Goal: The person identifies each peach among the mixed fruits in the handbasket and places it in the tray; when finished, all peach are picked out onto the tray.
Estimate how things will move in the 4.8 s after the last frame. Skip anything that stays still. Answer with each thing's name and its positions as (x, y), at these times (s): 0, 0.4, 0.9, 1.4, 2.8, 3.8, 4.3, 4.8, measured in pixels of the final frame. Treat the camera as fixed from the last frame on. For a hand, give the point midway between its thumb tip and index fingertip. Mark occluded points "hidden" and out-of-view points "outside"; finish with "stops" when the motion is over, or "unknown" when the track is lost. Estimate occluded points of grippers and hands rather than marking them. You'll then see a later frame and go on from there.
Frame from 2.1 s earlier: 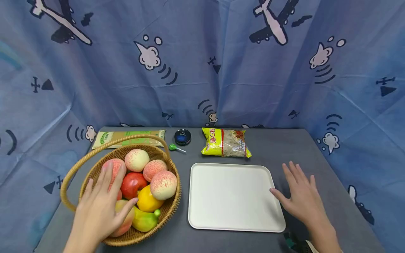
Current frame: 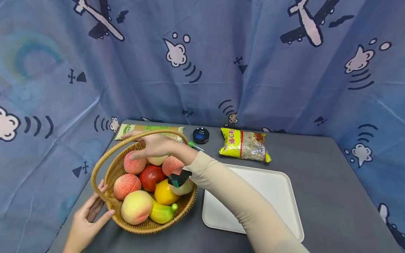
pink peach: (134, 163) (134, 162) (134, 162) (135, 162) (137, 161) (220, 157) (226, 171) (224, 171)
right hand: (133, 148) (137, 153) (140, 158) (140, 161) (145, 159) (227, 156) (234, 168) (232, 168)

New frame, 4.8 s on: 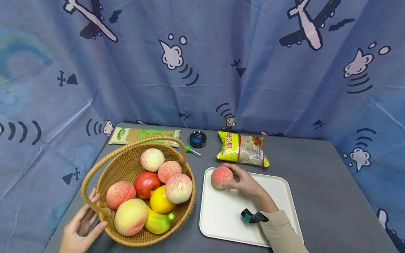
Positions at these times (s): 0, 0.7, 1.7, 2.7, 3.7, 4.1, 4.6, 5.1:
reddish-pink peach: (120, 195) (120, 195) (120, 195) (120, 195) (120, 194) (120, 190) (115, 184) (121, 184)
right hand: (230, 173) (222, 167) (132, 171) (126, 188) (130, 191) (128, 187) (122, 182) (128, 180)

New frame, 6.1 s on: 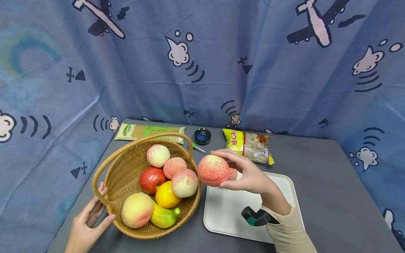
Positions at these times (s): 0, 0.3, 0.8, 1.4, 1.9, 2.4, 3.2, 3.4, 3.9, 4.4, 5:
reddish-pink peach: (213, 170) (241, 173) (254, 182) (253, 179) (252, 178) (249, 176) stops
right hand: (221, 168) (250, 171) (262, 179) (261, 174) (260, 174) (259, 175) (241, 171) (227, 172) (198, 173) (192, 175) (190, 180)

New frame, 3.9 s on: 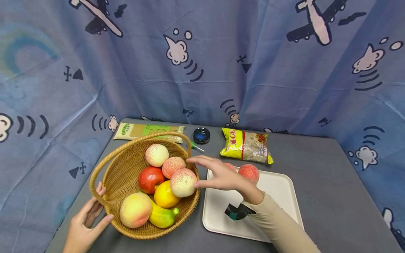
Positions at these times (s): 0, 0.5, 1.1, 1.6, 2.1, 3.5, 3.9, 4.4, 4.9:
cream and pink speckled peach: (184, 183) (183, 183) (183, 183) (182, 179) (196, 172) (275, 178) stops
right hand: (197, 173) (190, 175) (189, 179) (187, 178) (205, 171) (282, 178) (280, 178) (282, 174) (261, 168)

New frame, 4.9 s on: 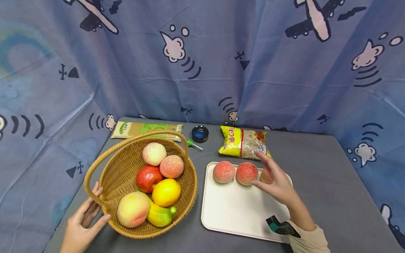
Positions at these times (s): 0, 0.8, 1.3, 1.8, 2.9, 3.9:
large yellow peach: (134, 209) (134, 209) (134, 209) (133, 209) (142, 186) (219, 192)
right hand: (259, 166) (176, 174) (137, 184) (135, 199) (151, 181) (230, 188)

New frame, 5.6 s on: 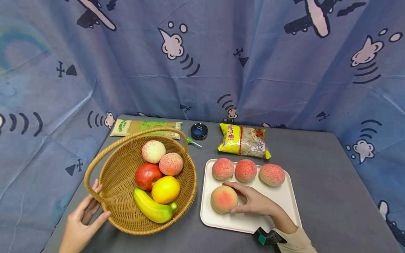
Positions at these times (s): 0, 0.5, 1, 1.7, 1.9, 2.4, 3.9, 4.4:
cream and pink speckled peach: (154, 152) (154, 152) (154, 152) (151, 151) (152, 151) (151, 153) (208, 171) (245, 186)
right hand: (233, 195) (212, 178) (166, 160) (153, 145) (154, 147) (155, 151) (219, 172) (257, 186)

